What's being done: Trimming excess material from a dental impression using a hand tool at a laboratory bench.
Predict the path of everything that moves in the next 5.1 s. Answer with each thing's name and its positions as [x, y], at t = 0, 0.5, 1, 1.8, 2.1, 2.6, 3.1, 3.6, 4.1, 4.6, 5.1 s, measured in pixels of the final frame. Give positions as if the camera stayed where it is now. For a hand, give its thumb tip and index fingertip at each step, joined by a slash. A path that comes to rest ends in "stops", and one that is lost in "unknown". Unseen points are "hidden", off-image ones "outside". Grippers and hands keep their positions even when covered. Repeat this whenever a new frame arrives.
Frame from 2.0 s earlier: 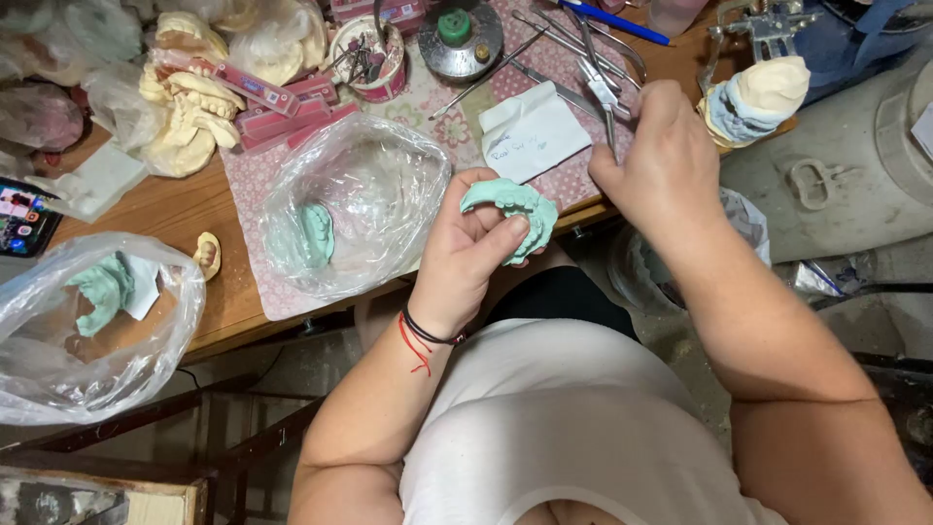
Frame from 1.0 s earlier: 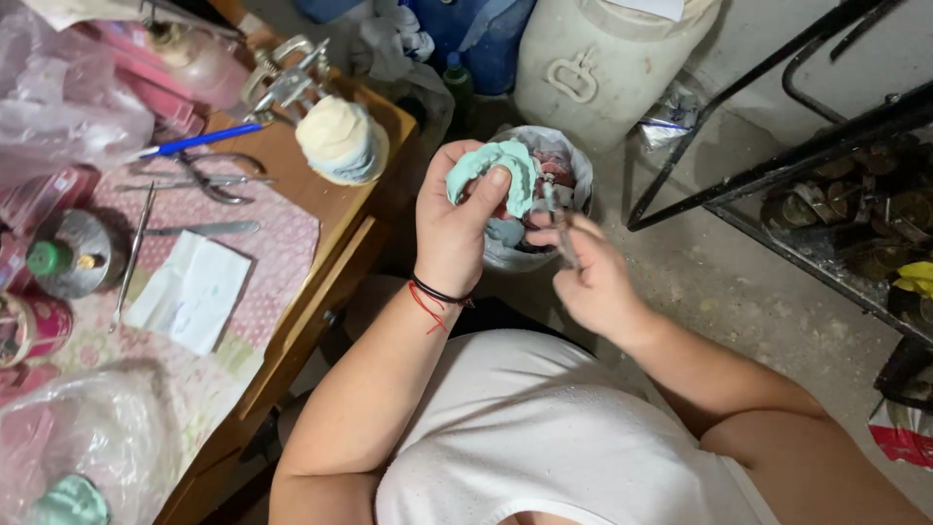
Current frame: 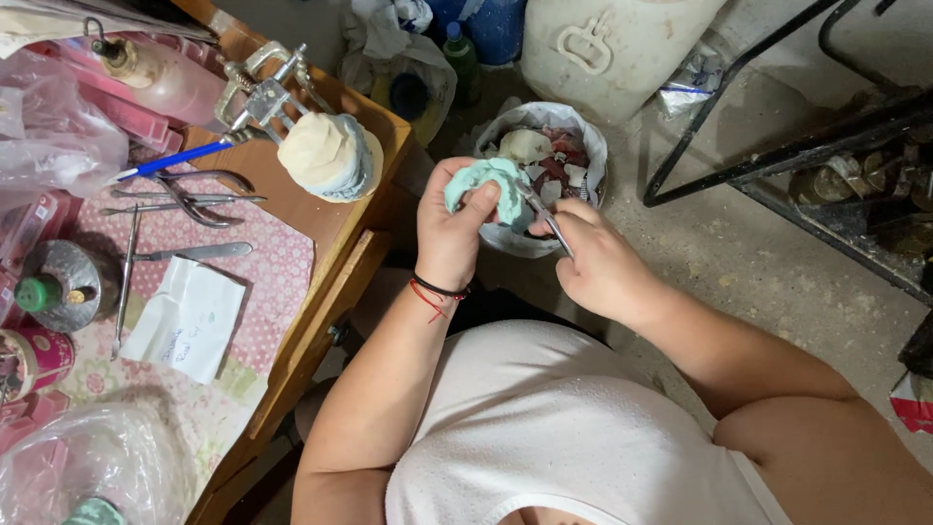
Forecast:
green horseshoe-shaped dental cast: [488, 182] [492, 193] [496, 201] [490, 199] [483, 203] [490, 215] [493, 208] [500, 229] [461, 175] [454, 183] [467, 188]
steel cutting pliers: [547, 217] [546, 215] [553, 223] [541, 228] [541, 227] [539, 226] [535, 223] [536, 221] [528, 232] [523, 232] [519, 238]
left hand: [494, 183]/[481, 167] [500, 193]/[490, 174] [506, 205]/[499, 185] [503, 202]/[499, 197] [493, 208]/[492, 200] [502, 227]/[499, 214] [501, 215]/[494, 221] [512, 238]/[502, 243] [465, 185]/[458, 187] [458, 184]/[445, 158] [470, 197]/[442, 175]
right hand: [570, 259]/[540, 231] [576, 255]/[547, 237] [586, 262]/[547, 239] [570, 276]/[523, 244] [571, 262]/[537, 252] [573, 261]/[544, 253] [568, 263]/[521, 235] [569, 248]/[531, 236] [558, 266]/[511, 241] [539, 286]/[494, 244] [538, 297]/[496, 250]

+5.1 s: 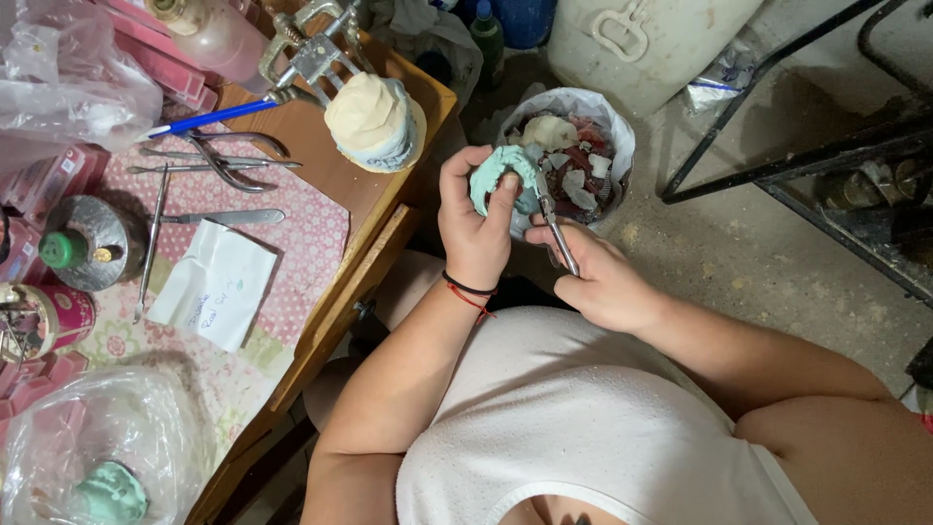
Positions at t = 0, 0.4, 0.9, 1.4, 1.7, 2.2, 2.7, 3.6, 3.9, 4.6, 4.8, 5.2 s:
green horseshoe-shaped dental cast: [504, 168] [500, 167] [497, 166] [494, 167] [490, 166] [501, 169] [511, 177] [517, 197] [518, 206] [521, 176] [545, 175] [551, 210]
steel cutting pliers: [553, 223] [552, 218] [548, 215] [549, 214] [552, 210] [561, 207] [567, 206] [573, 213] [576, 216] [582, 164] [609, 136] [582, 144]
left hand: [507, 176]/[480, 152] [501, 175]/[481, 156] [500, 180]/[476, 159] [491, 176]/[473, 155] [489, 176]/[469, 153] [501, 178]/[485, 152] [515, 186]/[501, 159] [526, 208]/[523, 179] [526, 217]/[521, 191] [542, 206]/[517, 140] [553, 224]/[529, 147] [570, 247]/[554, 153]
right hand: [568, 284]/[527, 234] [565, 278]/[529, 227] [560, 272]/[529, 230] [567, 268]/[535, 234] [570, 252]/[545, 236] [582, 248]/[559, 235] [591, 246]/[562, 229] [604, 251]/[559, 231] [606, 251]/[559, 234] [539, 220]/[554, 185] [574, 181]/[577, 162] [563, 191]/[571, 179]

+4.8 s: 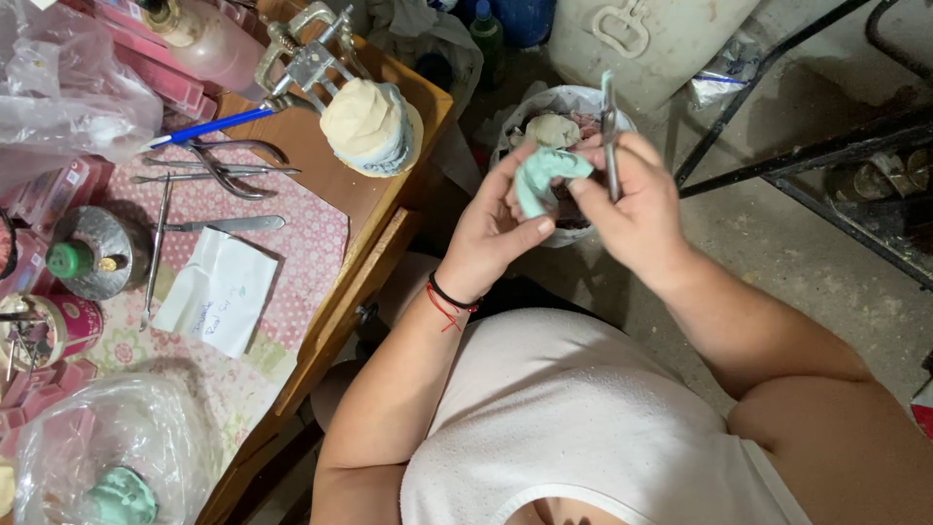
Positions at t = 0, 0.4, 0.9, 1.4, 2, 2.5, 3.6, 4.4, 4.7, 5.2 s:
green horseshoe-shaped dental cast: [547, 175] [553, 210] [534, 201] [549, 211] [526, 199] [523, 221] [543, 217] [531, 238] [535, 241] [523, 241]
steel cutting pliers: [609, 134] [582, 144] [610, 144] [577, 134] [614, 141] [594, 186] [564, 160] [600, 155] [590, 159] [582, 176]
left hand: [555, 224]/[529, 148] [573, 247]/[555, 153] [555, 224]/[521, 134] [535, 221]/[550, 173] [555, 232]/[504, 134] [545, 255]/[522, 160] [552, 256]/[547, 169] [523, 287]/[559, 191] [530, 283]/[567, 182] [524, 282]/[558, 185]
right hand: [576, 181]/[578, 162] [564, 191]/[572, 178] [589, 190]/[580, 185] [569, 180]/[573, 187] [615, 181]/[600, 169] [636, 200]/[602, 191] [549, 219]/[548, 213] [569, 226]/[571, 198] [551, 240]/[560, 209] [549, 230]/[549, 198]

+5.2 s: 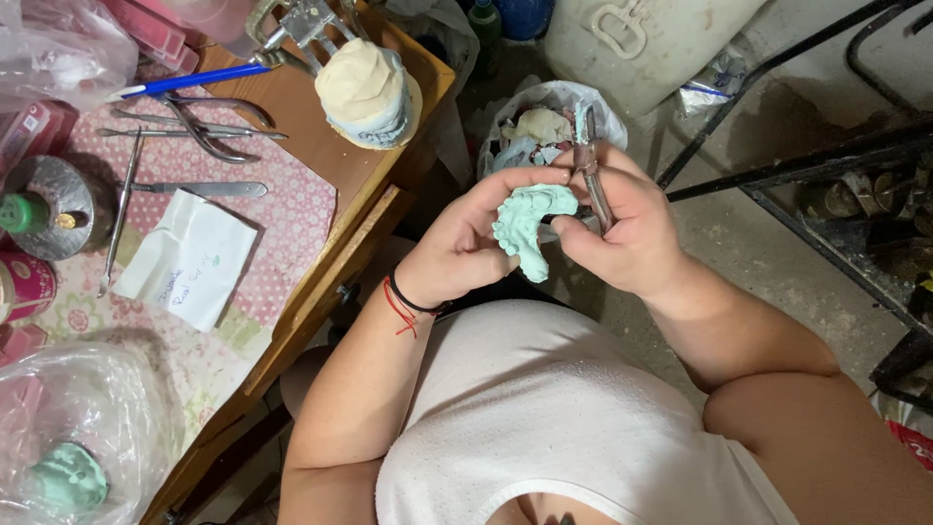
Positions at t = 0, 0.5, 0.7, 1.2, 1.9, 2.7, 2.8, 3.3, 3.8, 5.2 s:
green horseshoe-shaped dental cast: [526, 223] [537, 231] [537, 231] [493, 177] [395, 326] [208, 342] [203, 344] [186, 346] stops
steel cutting pliers: [589, 163] [614, 152] [616, 154] [612, 149] [548, 181] [238, 190] [229, 201] [225, 231] stops
green rounded full-palate dental cast: [68, 477] [68, 477] [68, 477] [68, 477] [68, 477] [68, 477] [68, 477] [68, 477] [79, 481] outside
clear plastic bag: [85, 433] [85, 433] [85, 433] [85, 433] [85, 433] [85, 433] [85, 433] [62, 418] [102, 412] [65, 448]
left hand: [523, 267]/[565, 169] [527, 261]/[555, 170] [531, 258]/[553, 170] [509, 218]/[490, 129] [419, 370]/[366, 274] [251, 345]/[117, 354] [244, 347]/[109, 359] outside/[46, 517] outside outside
right hand: [550, 217]/[554, 184] [573, 202]/[575, 194] [580, 198]/[576, 188] [643, 137]/[667, 92] [563, 217]/[545, 209] [285, 221]/[268, 198] [277, 225]/[259, 212] [53, 475]/[54, 474] [105, 465]/[92, 426] outside

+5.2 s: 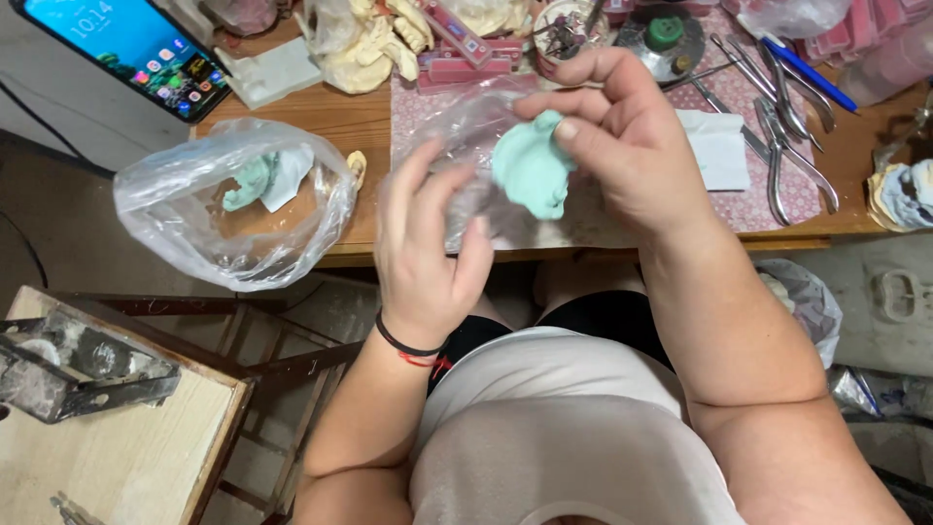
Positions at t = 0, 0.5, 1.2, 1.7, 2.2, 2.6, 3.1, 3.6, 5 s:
steel cutting pliers: [784, 157] [784, 157] [767, 166] [783, 181] [841, 268] outside outside outside [932, 378]
green rounded full-palate dental cast: [531, 166] [611, 249] [684, 261] [731, 252] [785, 266] [914, 324] outside [932, 329] [891, 322]
left hand: [474, 214]/[466, 167] [610, 265]/[602, 223] [691, 271]/[677, 220] [728, 251]/[712, 210] [792, 276]/[797, 242] [918, 332]/[930, 306] outside outside [890, 326]/[891, 308]
right hand: [557, 130]/[565, 78] [729, 181]/[774, 161] [768, 216]/[803, 191] [753, 218]/[806, 211] [841, 280]/[859, 275] outside/[910, 376] [905, 425]/outside [904, 428]/[917, 386] [914, 421]/[886, 370]

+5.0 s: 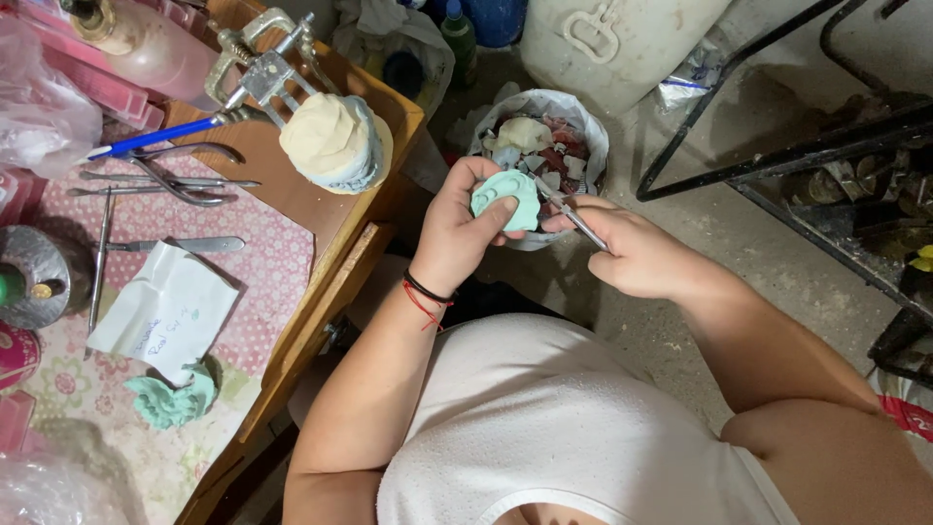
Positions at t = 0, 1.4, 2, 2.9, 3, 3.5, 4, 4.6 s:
steel cutting pliers: [570, 214] [560, 226] [557, 225] [553, 228] [554, 232] [550, 235] [551, 233] [547, 227]
green rounded full-palate dental cast: [506, 200] [505, 213] [506, 211] [491, 206] [492, 216] [488, 232] [482, 211] [489, 214]
left hand: [510, 201]/[502, 178] [508, 219]/[504, 196] [509, 212]/[509, 188] [498, 204]/[499, 190] [495, 211]/[496, 198] [490, 227]/[496, 216] [487, 211]/[487, 195] [490, 215]/[488, 200]
right hand: [598, 253]/[551, 227] [584, 260]/[549, 241] [572, 262]/[536, 233] [573, 264]/[528, 232] [579, 267]/[529, 237] [589, 266]/[552, 258] [582, 269]/[532, 240] [578, 265]/[554, 260]

